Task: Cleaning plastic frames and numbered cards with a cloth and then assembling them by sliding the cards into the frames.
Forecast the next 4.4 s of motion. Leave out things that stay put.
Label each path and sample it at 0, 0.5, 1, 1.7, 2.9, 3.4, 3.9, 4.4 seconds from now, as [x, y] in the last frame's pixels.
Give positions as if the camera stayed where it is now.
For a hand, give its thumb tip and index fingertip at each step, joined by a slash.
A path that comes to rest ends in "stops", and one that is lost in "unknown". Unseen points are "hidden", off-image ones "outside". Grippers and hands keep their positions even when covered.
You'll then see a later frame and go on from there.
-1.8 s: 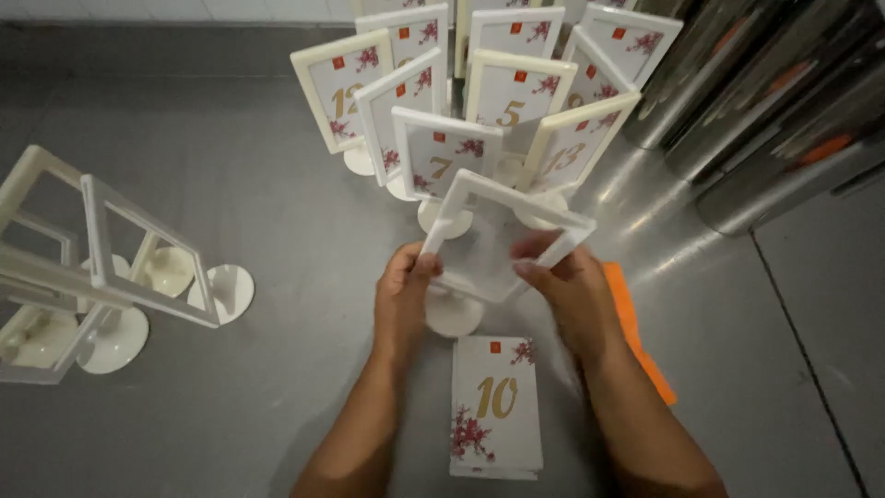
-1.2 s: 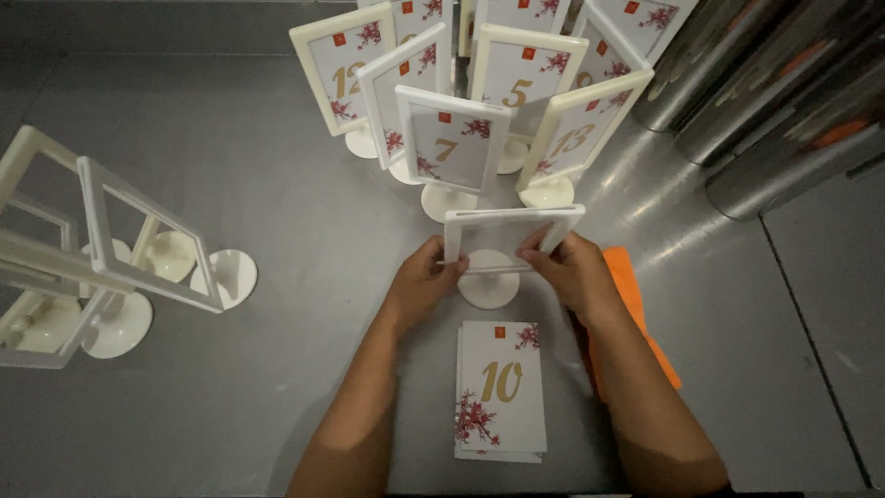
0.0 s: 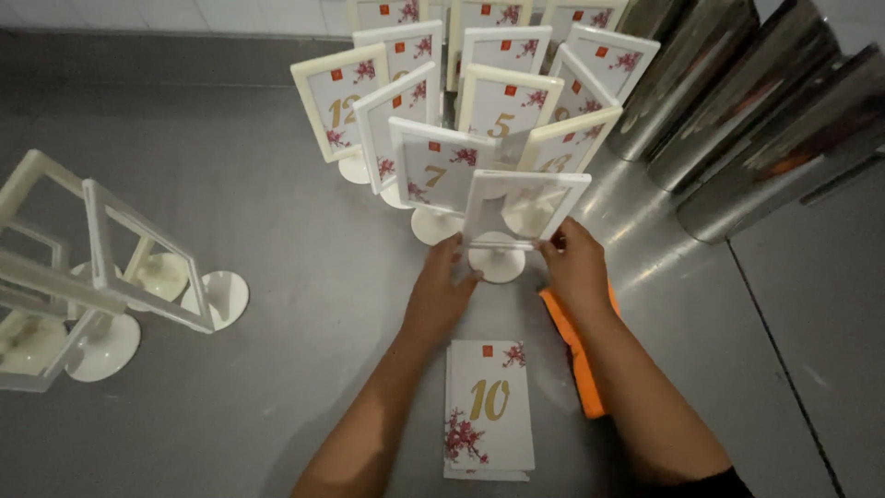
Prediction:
number 10 card: [489, 403] [489, 403] [495, 378] [515, 309] [510, 307] [497, 293] [490, 284] [475, 275]
orange cloth: [581, 353] [581, 353] [581, 353] [581, 353] [514, 281] [484, 308] [466, 322] [462, 330]
left hand: [478, 275]/[457, 236] [466, 374]/[458, 337] [476, 333]/[470, 317] [471, 282]/[522, 283] [465, 287]/[520, 295] [441, 268]/[498, 280] [439, 276]/[499, 273] [425, 269]/[486, 254]
right hand: [537, 239]/[545, 228] [508, 345]/[504, 310] [516, 332]/[519, 321] [566, 281]/[577, 247] [511, 320]/[509, 278] [483, 349]/[481, 304] [474, 377]/[449, 334] [478, 380]/[446, 336]

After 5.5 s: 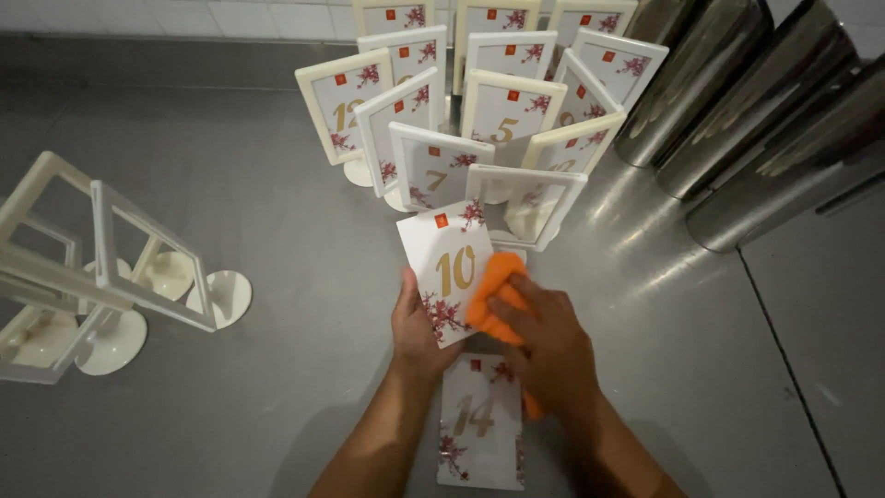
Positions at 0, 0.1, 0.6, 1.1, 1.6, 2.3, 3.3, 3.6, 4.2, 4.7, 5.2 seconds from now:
number 10 card: [452, 273] [457, 277] [497, 290] [508, 295] [524, 303] [492, 291] [514, 298] [523, 325] [493, 300] [499, 303] [498, 306]
orange cloth: [498, 297] [488, 304] [485, 311] [481, 311] [498, 300] [527, 286] [608, 348] [608, 348] [583, 336] [608, 317] [520, 294]
left hand: [406, 270]/[457, 249] [411, 270]/[467, 251] [441, 281]/[508, 278] [452, 287]/[505, 294] [486, 305]/[511, 293] [447, 279]/[502, 273] [496, 300]/[509, 285] [509, 311]/[495, 266] [443, 282]/[508, 277] [447, 284]/[514, 273] [453, 278]/[508, 291]
right hand: [510, 342]/[494, 300] [501, 348]/[481, 307] [495, 351]/[479, 316] [498, 352]/[482, 312] [509, 349]/[498, 302] [537, 327]/[528, 281] [538, 370]/[548, 347] [527, 380]/[543, 336] [570, 340]/[584, 303] [615, 323]/[633, 279] [537, 344]/[520, 301]

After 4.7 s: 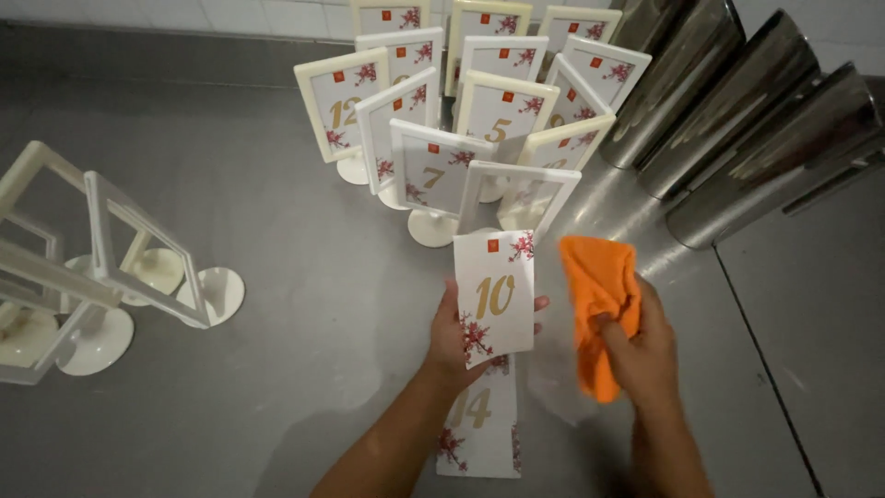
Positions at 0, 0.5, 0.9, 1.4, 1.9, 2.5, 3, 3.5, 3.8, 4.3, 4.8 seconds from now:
number 10 card: [495, 296] [494, 298] [498, 301] [507, 307] [504, 304] [497, 296] [491, 291] [486, 287] [493, 293] [509, 302] [524, 303]
orange cloth: [600, 307] [517, 286] [505, 289] [525, 269] [537, 270] [503, 307] [479, 339] [474, 368] [516, 311] [499, 311] [485, 306]
left hand: [445, 277]/[509, 267] [449, 273]/[506, 283] [451, 279]/[510, 279] [460, 289]/[511, 292] [456, 289]/[505, 288] [450, 276]/[512, 274] [450, 275]/[514, 271] [442, 274]/[503, 266] [453, 276]/[513, 274] [461, 282]/[523, 291] [485, 300]/[509, 293]
right hand: [606, 313]/[622, 271] [532, 335]/[516, 293] [518, 334]/[501, 294] [530, 312]/[526, 263] [539, 315]/[536, 266] [514, 350]/[502, 309] [510, 376]/[491, 342] [506, 406]/[477, 372] [533, 367]/[518, 323] [522, 356]/[511, 304] [501, 349]/[484, 309]

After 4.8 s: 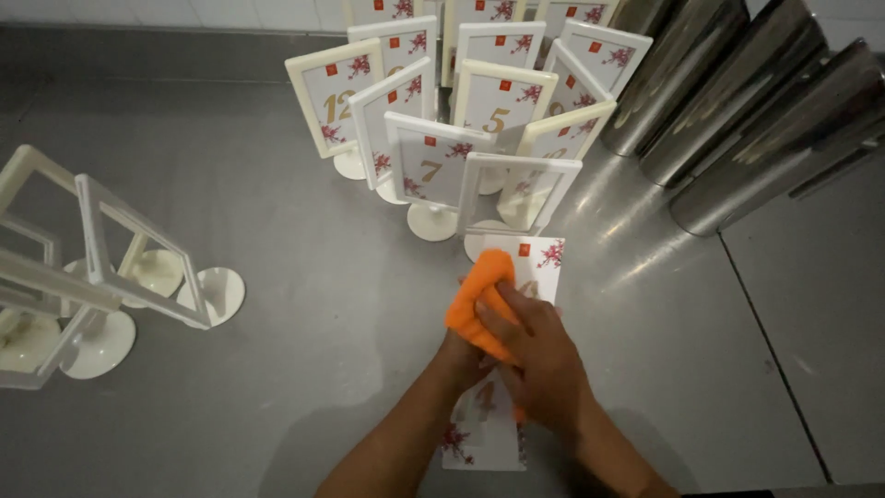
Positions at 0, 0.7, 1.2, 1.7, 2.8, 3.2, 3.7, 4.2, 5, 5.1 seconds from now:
white plastic frame with round base: [516, 196] [516, 196] [516, 196] [516, 196] [509, 249] [513, 261] [499, 252] [472, 250] [480, 281] [480, 285]
number 10 card: [526, 296] [489, 273] [551, 319] [540, 336] [540, 336] [540, 336] [548, 331] [568, 291] [612, 211] [608, 218]
orange cloth: [483, 304] [566, 316] [620, 336] stops
left hand: [487, 293]/[512, 285] [471, 281]/[485, 269] [526, 319]/[525, 316] [500, 297]/[488, 271] [444, 259]/[453, 267] [454, 267]/[459, 271] [453, 268]/[453, 262] [428, 263]/[431, 258] [438, 287]/[438, 282] [439, 289]/[439, 284]
right hand: [504, 343]/[486, 302] [548, 327]/[559, 289] [580, 317]/[609, 268] [584, 309]/[613, 267] [516, 288]/[519, 280] [535, 279]/[539, 276] [562, 288]/[573, 253] [611, 278]/[612, 266] [652, 232]/[675, 220] [650, 233]/[672, 222]

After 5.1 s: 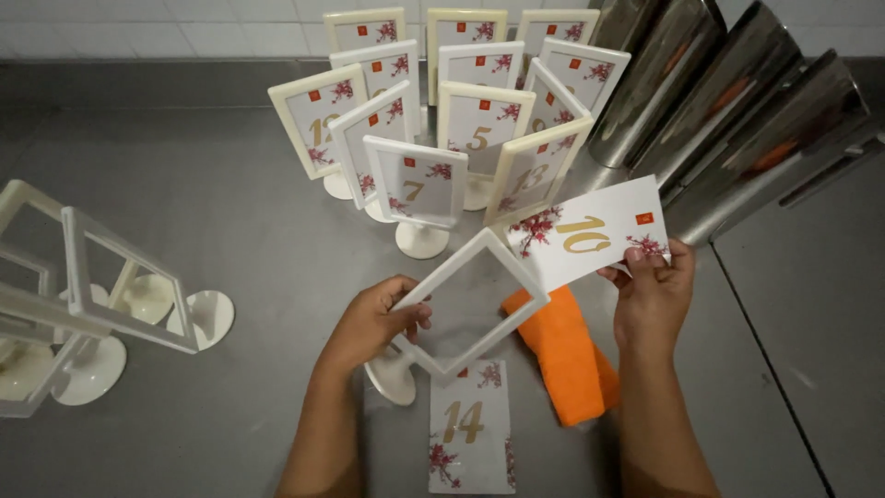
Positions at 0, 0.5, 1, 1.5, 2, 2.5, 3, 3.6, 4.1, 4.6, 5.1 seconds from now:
white plastic frame with round base: [465, 304] [467, 307] [468, 309] [471, 306] [478, 313] [478, 316] [479, 311] [487, 313] [492, 265] [486, 242] [485, 244]
number 10 card: [588, 235] [580, 239] [575, 241] [549, 254] [555, 257] [561, 260] [535, 273] [520, 287] [508, 236] [484, 241] [483, 245]
left hand: [425, 310]/[426, 304] [425, 310]/[428, 306] [428, 312]/[431, 305] [429, 310]/[430, 305] [433, 316]/[436, 307] [436, 316]/[437, 309] [438, 313]/[439, 306] [446, 316]/[448, 309] [446, 286]/[445, 269] [455, 264]/[458, 253] [438, 279]/[429, 270]
right hand: [635, 248]/[656, 236] [626, 248]/[641, 238] [621, 251]/[634, 241] [594, 259]/[601, 251] [601, 260]/[615, 242] [601, 265]/[624, 233] [596, 266]/[605, 245] [592, 270]/[587, 252] [521, 280]/[522, 251] [506, 256]/[501, 241] [520, 273]/[523, 262]

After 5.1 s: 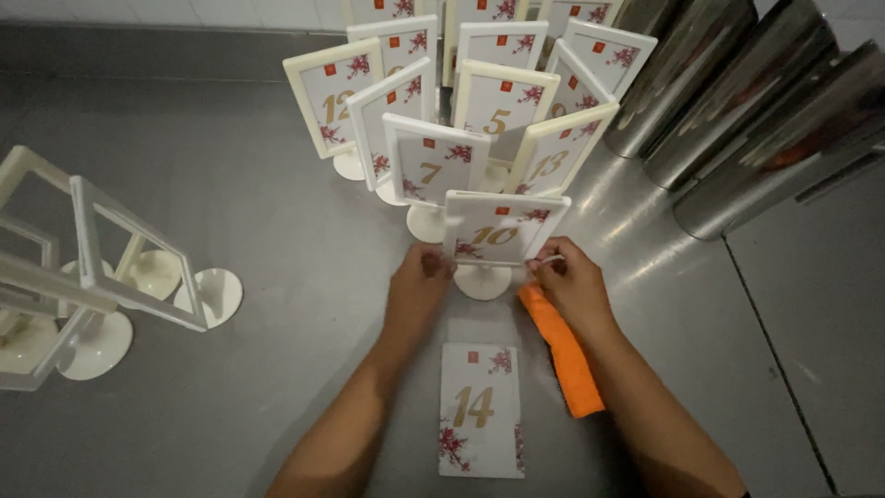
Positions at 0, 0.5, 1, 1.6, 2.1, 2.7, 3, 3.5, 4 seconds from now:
white plastic frame with round base: [501, 231] [508, 189] stops
number 10 card: [499, 232] [506, 191] stops
orange cloth: [561, 351] [561, 351] [561, 351] [561, 351] [566, 323] [509, 262] [459, 299] [495, 278] [474, 298]
clear plastic sheet: hidden hidden [481, 345] [502, 299] [487, 304] [485, 299] [476, 300] [485, 302] [485, 301]
left hand: [451, 266]/[440, 256] [470, 253]/[448, 214] [478, 365]/[460, 303] [492, 311]/[505, 279] [482, 291]/[497, 266] [473, 276]/[485, 246] [424, 272]/[475, 246] [473, 281]/[520, 270] [440, 277]/[498, 257]
right hand: [533, 262]/[536, 251] [531, 236]/[542, 210] [494, 377]/[502, 299] [513, 343]/[538, 267] [546, 361]/[556, 302] [535, 275]/[521, 255] [475, 342]/[447, 322] [491, 331]/[466, 298] [491, 336]/[469, 305]

